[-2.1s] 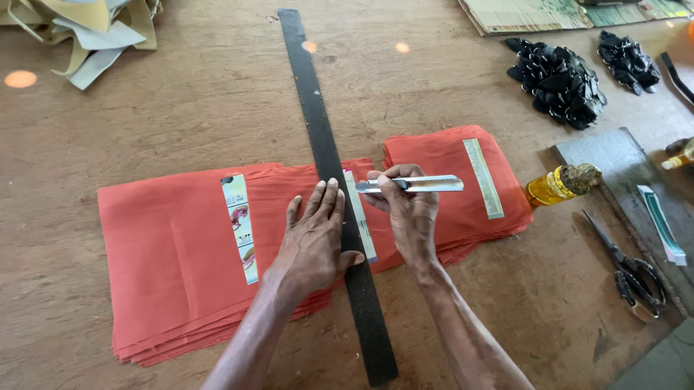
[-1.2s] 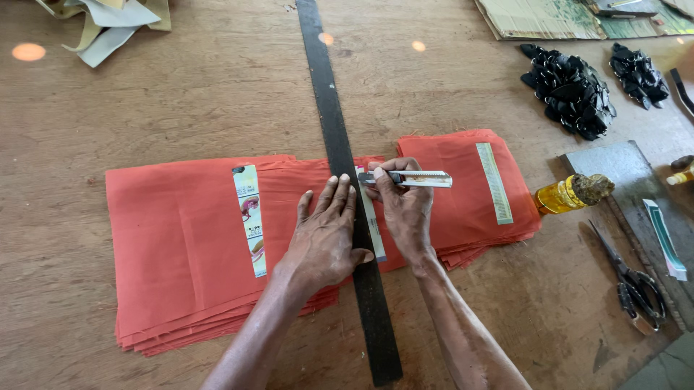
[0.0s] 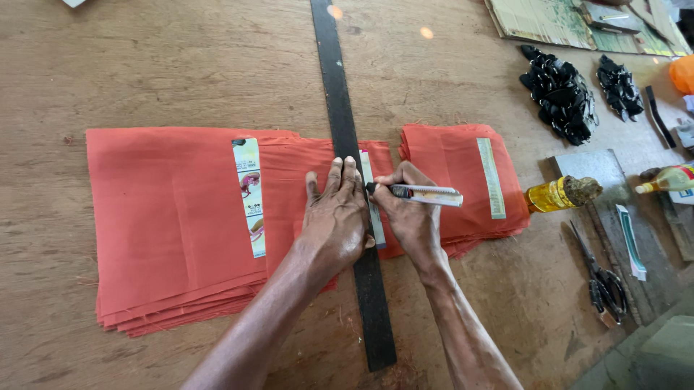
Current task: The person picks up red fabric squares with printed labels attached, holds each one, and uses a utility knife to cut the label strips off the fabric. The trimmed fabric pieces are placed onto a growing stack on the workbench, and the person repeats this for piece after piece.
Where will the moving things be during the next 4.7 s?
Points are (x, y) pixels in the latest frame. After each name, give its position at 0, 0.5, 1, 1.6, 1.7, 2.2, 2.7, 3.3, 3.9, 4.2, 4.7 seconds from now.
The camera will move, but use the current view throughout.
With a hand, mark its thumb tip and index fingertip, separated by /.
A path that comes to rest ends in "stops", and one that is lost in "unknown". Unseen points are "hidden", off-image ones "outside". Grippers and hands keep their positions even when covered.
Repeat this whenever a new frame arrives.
silver utility knife: (418, 194) (429, 246) (431, 253) (396, 353) (398, 348) (483, 332) (467, 321) (485, 297) (515, 281) (590, 339) (537, 358)
long dark metal ruler: (350, 173) (347, 166) (347, 164) (350, 183) (350, 185) (368, 167) (378, 174) (383, 166) stops
red fabric square with blue-edged white label: (331, 202) (331, 202) (331, 202) (331, 202) (331, 202) (325, 206) (315, 249) (371, 292) (375, 302) (369, 293) (366, 289)
left hand: (367, 239)/(354, 170) (367, 242)/(352, 172) (367, 245)/(352, 173) (350, 229)/(339, 187) (358, 245)/(351, 212) (360, 245)/(357, 249) (376, 227)/(367, 186) (470, 334)/(459, 288) (454, 300)/(434, 256) (436, 280)/(426, 242) (429, 272)/(421, 238)
right hand: (374, 183)/(383, 188) (384, 230)/(392, 234) (386, 237)/(393, 241) (386, 361)/(415, 333) (389, 359)/(418, 332) (461, 335)/(454, 335) (461, 332)/(476, 340) (458, 307)/(459, 288) (501, 291)/(482, 288) (573, 334)/(567, 316) (503, 337)/(518, 328)

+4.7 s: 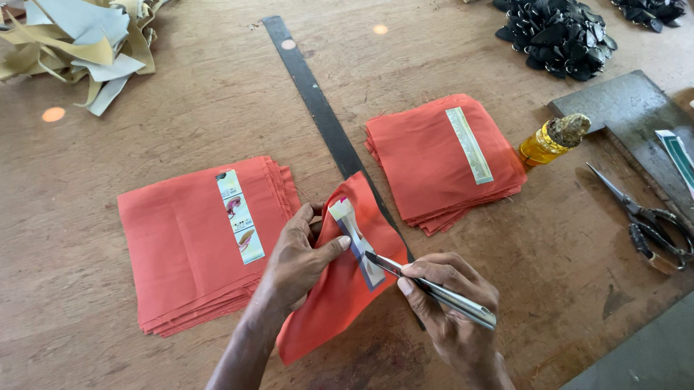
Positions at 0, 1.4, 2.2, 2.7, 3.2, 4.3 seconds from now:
silver utility knife: (434, 290) (481, 260) (514, 167) (472, 227) (367, 262) (421, 296)
red fabric square with blue-edged white label: (339, 271) (366, 264) (442, 153) stops
red fabric square with picture label: (205, 237) (205, 237) (205, 237) (205, 237) (212, 236) (179, 202)
left hand: (347, 238)/(343, 212) (373, 229)/(370, 206) (439, 104)/(432, 85) (406, 171)/(406, 163) (272, 235)/(265, 229) (182, 208)/(180, 211)
right hand: (403, 278)/(409, 267) (441, 264)/(448, 264) (512, 164)/(504, 146) (470, 222)/(454, 195) (362, 260)/(337, 239) (396, 298)/(430, 260)

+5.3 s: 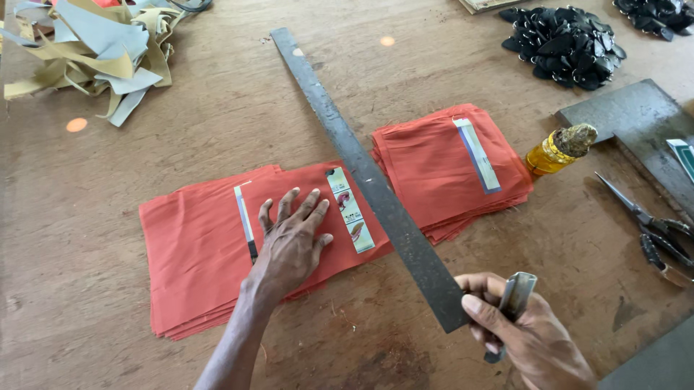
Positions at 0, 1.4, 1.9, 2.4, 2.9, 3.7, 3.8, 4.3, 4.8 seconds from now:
silver utility knife: (510, 312) (438, 360) (444, 353) (443, 349) (444, 347) (516, 306) (482, 303) (464, 308) (380, 173)
long dark metal ruler: (360, 168) (333, 211) (335, 210) (335, 205) (336, 204) (336, 199) (337, 198) (337, 192) (341, 193)
left hand: (327, 239)/(322, 203) (337, 211)/(323, 182) (340, 213)/(324, 184) (361, 239)/(323, 181) (363, 243)/(323, 179) (358, 243)/(325, 177) (358, 242)/(324, 176) (353, 240)/(324, 172) (346, 241)/(321, 172)
right hand: (468, 301)/(458, 291) (410, 365)/(419, 361) (414, 362)/(424, 364) (415, 359)/(426, 362) (414, 356)/(428, 363) (473, 304)/(453, 314) (497, 277)/(456, 287) (420, 292)/(422, 281) (343, 171)/(342, 164)

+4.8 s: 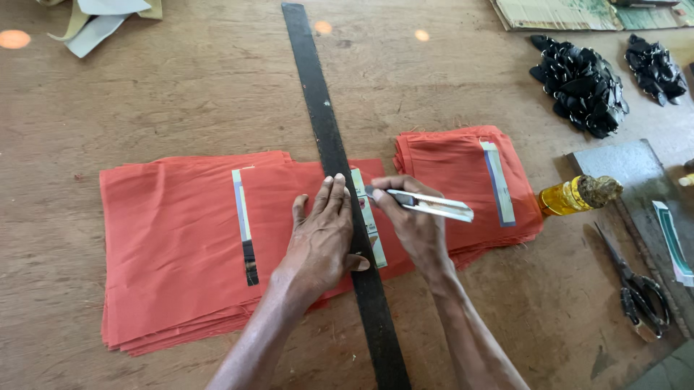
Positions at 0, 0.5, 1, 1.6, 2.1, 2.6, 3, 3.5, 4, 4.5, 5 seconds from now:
silver utility knife: (420, 203) (404, 188) (404, 187) (401, 184) (397, 177) (402, 204) (409, 222) (422, 254) (429, 276) outside (465, 356)
long dark metal ruler: (344, 199) (344, 200) (344, 199) (343, 199) (346, 201) (346, 201) (347, 201) (347, 199) (347, 201) (345, 208) (356, 219)
left hand: (363, 270)/(346, 184) (362, 267)/(344, 183) (361, 267)/(343, 184) (363, 268)/(345, 186) (361, 271)/(347, 198) (361, 262)/(352, 212) (366, 245)/(351, 205) (358, 258)/(350, 226) (358, 272)/(343, 201) (342, 300)/(344, 259) (333, 309)/(347, 296)
right hand: (376, 191)/(376, 182) (362, 178)/(366, 177) (362, 179)/(367, 181) (361, 179)/(365, 179) (357, 179)/(368, 183) (364, 201)/(369, 202) (367, 213)/(372, 214) (375, 241)/(382, 243) (381, 262)/(387, 264) outside/(412, 365) (430, 367)/(434, 362)

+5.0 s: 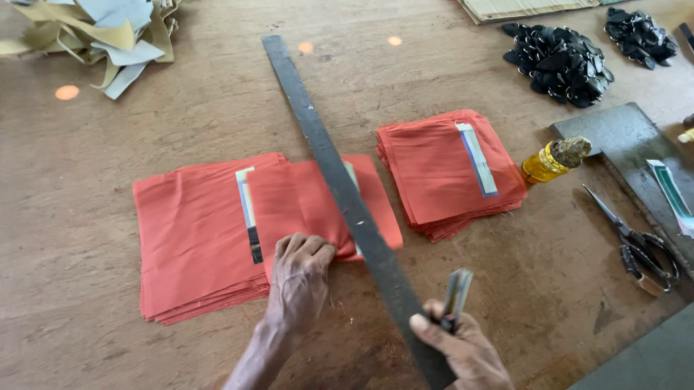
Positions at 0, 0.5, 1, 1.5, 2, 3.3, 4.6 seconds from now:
silver utility knife: (453, 303) (463, 300) (465, 290) (460, 270) (536, 240) (440, 268) (442, 330)
long dark metal ruler: (349, 200) (373, 193) (368, 187) (368, 187) (368, 187) (368, 187) (373, 194)
red fabric square with picture label: (323, 214) (330, 247) (344, 276) (364, 288) (429, 235) (454, 166) (454, 166)
red fabric square with yellow-and-black label: (211, 233) (211, 233) (211, 233) (211, 233) (211, 233) (221, 228) (292, 219)
left hand: (323, 262)/(335, 251) (349, 221)/(333, 185) (353, 246)/(344, 233) (368, 246)/(364, 219) (419, 195)/(440, 169) (291, 242)/(283, 230) (345, 220)/(339, 205)
right hand: (422, 316)/(427, 313) (449, 299)/(460, 319) (440, 304)/(446, 275) (436, 292)/(434, 279) (514, 250)/(512, 241) (413, 267)/(392, 264) (432, 350)/(459, 333)

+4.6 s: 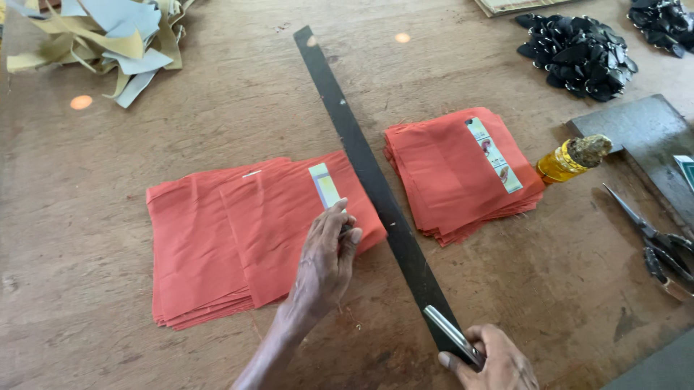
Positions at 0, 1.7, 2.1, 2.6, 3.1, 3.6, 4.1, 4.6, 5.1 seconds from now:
silver utility knife: (454, 337) hidden (434, 362) (429, 359) (429, 358) (425, 367) (498, 287) (405, 178) (387, 164)
long dark metal ruler: (382, 197) hidden (341, 212) (343, 208) (341, 203) (343, 204) (345, 201) (347, 197) (346, 193)
red fabric square with yellow-and-black label: (300, 225) (334, 213) stops
left hand: (353, 229)/(347, 213) (347, 207)/(343, 178) (346, 208)/(342, 179) (367, 238)/(343, 177) (366, 247)/(341, 177) (367, 246)/(340, 176) (365, 244)/(339, 173) (363, 242)/(337, 169) unknown

